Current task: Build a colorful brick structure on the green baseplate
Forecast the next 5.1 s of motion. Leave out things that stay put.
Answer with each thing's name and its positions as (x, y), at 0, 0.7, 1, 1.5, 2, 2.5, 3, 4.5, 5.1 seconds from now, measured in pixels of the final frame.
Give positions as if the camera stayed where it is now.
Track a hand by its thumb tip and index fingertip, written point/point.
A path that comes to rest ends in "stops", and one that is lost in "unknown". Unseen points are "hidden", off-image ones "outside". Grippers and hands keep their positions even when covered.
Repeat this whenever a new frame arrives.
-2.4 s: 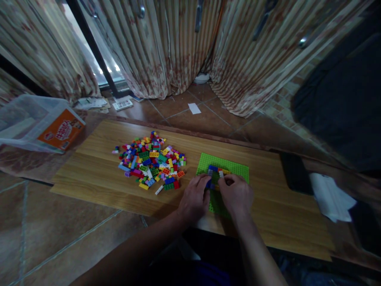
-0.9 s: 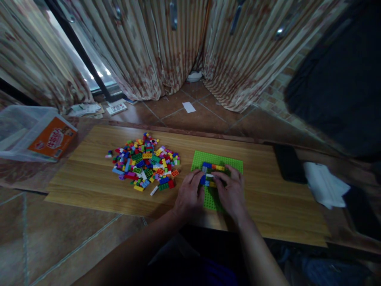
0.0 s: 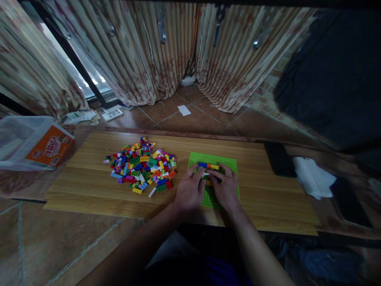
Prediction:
left hand: (204, 181)/(206, 171) (203, 173)/(206, 173) (205, 174)/(205, 176) (205, 175)/(205, 177) (206, 175)/(208, 178) (202, 175)/(207, 175) (199, 169)/(196, 164) (162, 185)/(164, 176) (98, 168)/(97, 159)
right hand: (211, 173)/(208, 171) (231, 174)/(227, 170) (226, 173)/(222, 172) (219, 173)/(217, 174) (218, 173)/(216, 174) (218, 173)/(217, 175) (223, 173)/(220, 174) (222, 176)/(220, 175) (220, 179)/(220, 176)

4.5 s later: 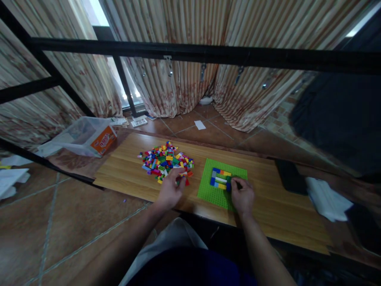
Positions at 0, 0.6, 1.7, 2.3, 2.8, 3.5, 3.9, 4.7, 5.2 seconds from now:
dark green brick: (181, 182) (181, 182) (181, 182) (180, 182) (181, 184) (231, 184) (222, 184) stops
left hand: (183, 178)/(186, 171) (133, 160)/(133, 153) (139, 155)/(141, 153) stops
right hand: (233, 181)/(231, 181) (231, 183)/(231, 182) (187, 183)/(186, 179) (182, 184)/(180, 183) (182, 184)/(178, 181) (231, 185)/(232, 183) (223, 185)/(220, 182) stops

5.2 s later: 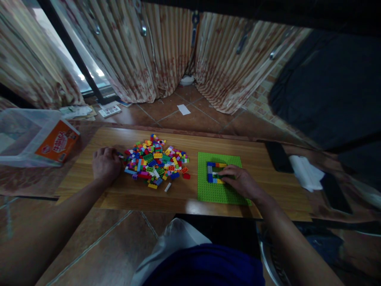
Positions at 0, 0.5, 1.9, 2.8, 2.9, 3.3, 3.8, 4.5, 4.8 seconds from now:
right hand: (221, 178)/(217, 177) (225, 179)/(222, 175) (232, 167)/(234, 161) (215, 151)/(211, 147) (216, 151)/(211, 147) (212, 151)/(206, 147) (233, 151)/(228, 149) (226, 176)/(222, 172) (227, 177)/(222, 172)

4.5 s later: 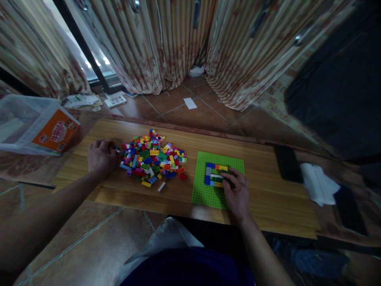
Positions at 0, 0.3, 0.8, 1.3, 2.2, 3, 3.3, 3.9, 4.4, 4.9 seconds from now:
left hand: (113, 148)/(114, 144) (113, 148)/(114, 144) (113, 148)/(114, 144) (113, 148)/(114, 144) (138, 167)/(139, 161) (149, 174)/(154, 167) (165, 177)/(170, 175) (128, 165)/(126, 159) (129, 161)/(129, 157) (122, 159)/(125, 160)

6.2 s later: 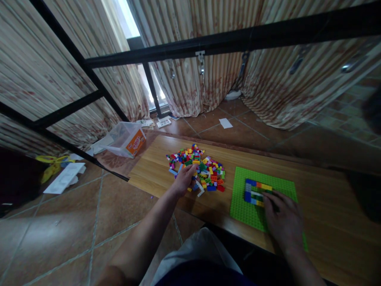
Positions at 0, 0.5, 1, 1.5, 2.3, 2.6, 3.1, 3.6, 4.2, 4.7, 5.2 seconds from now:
small purple brick: hidden hidden hidden hidden hidden hidden hidden (173, 166) (172, 177) (179, 178) (240, 195)
left hand: (199, 164)/(200, 169) (202, 175)/(199, 163) (205, 176)/(201, 174) (202, 175)/(199, 173) (183, 161)/(181, 163) (179, 162)/(177, 163) (177, 165)/(180, 162) (172, 167)/(176, 163) (175, 181)/(177, 176) (184, 181)/(181, 178) (240, 197)/(243, 195)

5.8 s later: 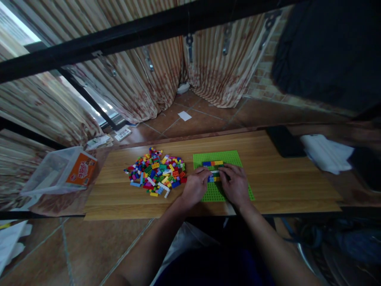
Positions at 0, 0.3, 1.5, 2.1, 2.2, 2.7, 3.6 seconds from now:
left hand: (208, 175)/(215, 177) (210, 176)/(215, 176) (211, 176)/(213, 176) (211, 175)/(212, 173) (210, 176)/(212, 172) (211, 186)/(212, 175) (208, 188)/(213, 176)

